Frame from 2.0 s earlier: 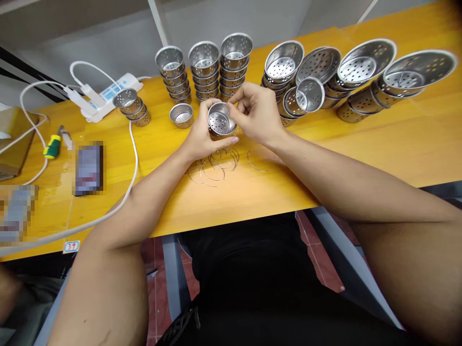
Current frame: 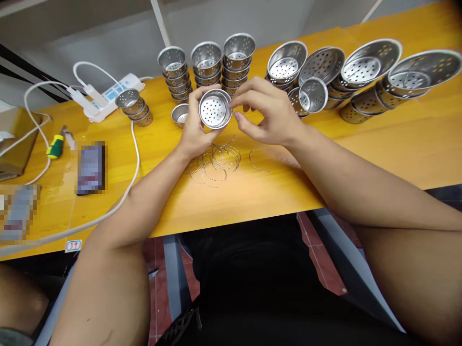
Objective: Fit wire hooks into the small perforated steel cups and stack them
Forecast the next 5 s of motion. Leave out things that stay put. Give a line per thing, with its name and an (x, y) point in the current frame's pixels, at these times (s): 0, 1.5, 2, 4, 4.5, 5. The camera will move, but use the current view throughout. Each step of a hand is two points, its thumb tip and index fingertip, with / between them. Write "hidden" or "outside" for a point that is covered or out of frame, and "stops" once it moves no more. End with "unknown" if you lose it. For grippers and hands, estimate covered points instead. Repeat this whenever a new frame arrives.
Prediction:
small perforated steel cup: (215, 109) (227, 124) (240, 113) hidden (319, 74) (318, 75)
left hand: (227, 130)/(212, 85) (229, 147)/(223, 105) (224, 135)/(224, 109) (222, 135)/(224, 120) (222, 135)/(224, 120) (200, 114)/(189, 98)
right hand: (227, 127)/(225, 113) (220, 144)/(212, 117) (228, 126)/(228, 101) unknown

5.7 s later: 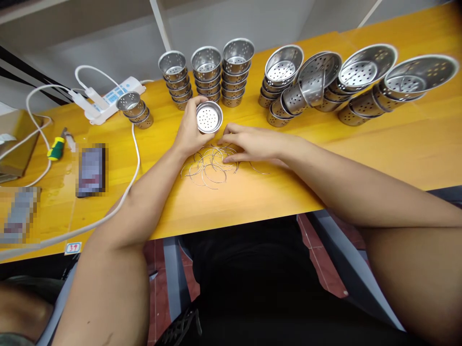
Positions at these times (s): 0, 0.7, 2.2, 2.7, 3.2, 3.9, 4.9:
small perforated steel cup: (209, 117) (207, 116) (204, 109) (206, 115) (219, 120) stops
thin curved wire hook: hidden (221, 143) (235, 119) (235, 106) (234, 118) (228, 116) (225, 118)
left hand: (222, 131)/(206, 100) (218, 134)/(203, 101) (217, 125)/(200, 94) (221, 130)/(206, 102) (231, 145)/(218, 104) (230, 142)/(222, 110) (228, 137)/(220, 107)
right hand: (223, 163)/(218, 150) (223, 141)/(222, 141) (228, 121)/(231, 121) (231, 111)/(234, 110) (224, 110)/(234, 114) (223, 111)/(226, 114) (221, 122)/(222, 111)

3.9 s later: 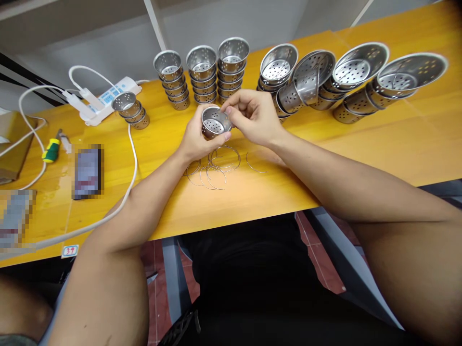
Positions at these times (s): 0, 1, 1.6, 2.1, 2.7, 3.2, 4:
small perforated steel cup: (216, 122) (212, 120) (212, 119) (218, 124) (262, 134) (279, 129) (311, 118)
left hand: (226, 141)/(218, 110) (225, 136)/(216, 106) (223, 139)/(213, 101) (229, 143)/(215, 100) (219, 135)/(213, 105) (217, 132)/(213, 109) (215, 128)/(210, 109)
right hand: (218, 110)/(222, 114) (217, 121)/(217, 111) (219, 138)/(210, 128) (218, 142)/(206, 106) (259, 147)/(261, 133) (254, 151)/(248, 152) (273, 153)/(265, 148)

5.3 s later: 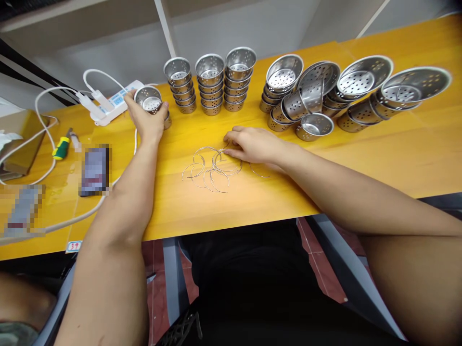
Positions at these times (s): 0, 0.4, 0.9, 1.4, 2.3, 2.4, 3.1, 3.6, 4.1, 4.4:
small perforated steel cup: (148, 100) (219, 122) (217, 122) (215, 122) (221, 130) (225, 135) (220, 127) (224, 127) stops
thin curved wire hook: hidden hidden (230, 142) (235, 128) (240, 122) (240, 121) (243, 109) (236, 120) (234, 121) (232, 121)
left hand: (213, 135)/(198, 98) (224, 144)/(214, 109) (223, 142)/(215, 108) (224, 140)/(213, 106) (232, 153)/(228, 118) (235, 157)/(232, 126) (232, 150)/(224, 115) (233, 154)/(224, 113) stops
right hand: (225, 152)/(226, 144) (226, 148)/(222, 145) (237, 140)/(233, 141) (235, 114)/(243, 118) (233, 112)/(245, 112) (234, 106)/(242, 109) (248, 97)/(245, 101) (226, 119)/(231, 121) (225, 119)/(229, 120) (226, 120)/(227, 120)

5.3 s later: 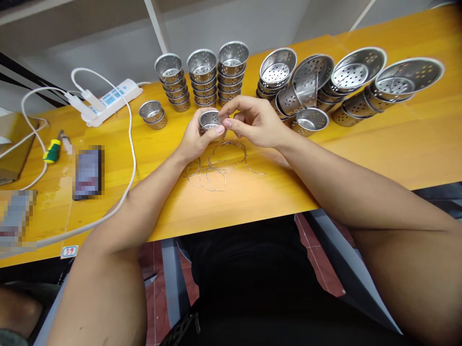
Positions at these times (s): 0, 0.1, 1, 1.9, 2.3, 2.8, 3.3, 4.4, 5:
small perforated steel cup: (211, 122) (212, 122) (217, 126) (214, 123) (222, 126) (286, 48) (276, 58) (277, 53) (276, 51)
left hand: (218, 134)/(216, 113) (220, 136)/(218, 113) (227, 149)/(221, 113) (223, 145)/(214, 107) (227, 150)/(217, 104) (222, 143)/(215, 107) (222, 144)/(217, 111) (221, 144)/(221, 118) (222, 140)/(218, 116)
right hand: (221, 128)/(220, 121) (222, 129)/(222, 125) (225, 137)/(226, 133) (217, 146)/(211, 131) (217, 149)/(209, 106) (272, 85)/(280, 29) (266, 95)/(269, 60) (267, 88)/(272, 58) (259, 58)/(254, 31)

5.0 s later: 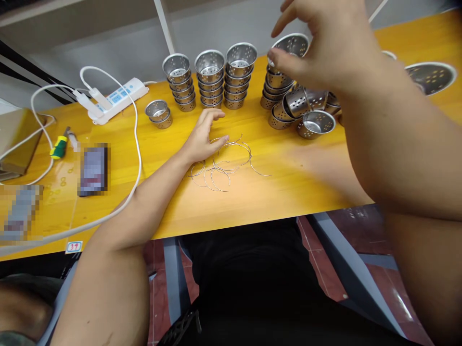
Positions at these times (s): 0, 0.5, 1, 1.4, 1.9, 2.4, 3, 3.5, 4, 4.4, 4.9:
stack of perforated steel cups: (238, 80) (233, 87) (222, 88) (207, 89) (201, 89) (200, 90) (201, 106) (208, 99) (217, 109) (209, 115) (201, 109)
small perforated steel cup: (241, 57) (234, 60) (221, 64) (203, 66) (199, 65) (198, 66) (198, 87) (208, 78) (223, 95) (214, 107) (229, 85)
stack of perforated steel cups: (211, 79) (211, 79) (196, 82) (180, 89) (175, 92) (172, 92) (168, 92) stops
stack of perforated steel cups: (180, 82) (180, 82) (171, 83) (159, 77) (154, 72) stops
left hand: (228, 141)/(225, 116) (226, 141)/(222, 120) (218, 138)/(217, 119) (215, 136)/(214, 117) (214, 133)/(210, 113) (212, 130)/(201, 100) (217, 121)/(200, 102) (216, 124)/(202, 103) (220, 126)/(204, 98) (225, 128)/(211, 96) (214, 123)/(195, 85)
right hand: (270, 60)/(266, 33) (232, 83)/(234, 71) (218, 81)/(220, 76) (203, 84)/(201, 79) (202, 82)/(197, 78) (202, 83)/(198, 80) (196, 109)/(206, 110) (205, 105)/(215, 100) (218, 111)/(222, 113) (209, 124)/(217, 127) (227, 101)/(232, 109)

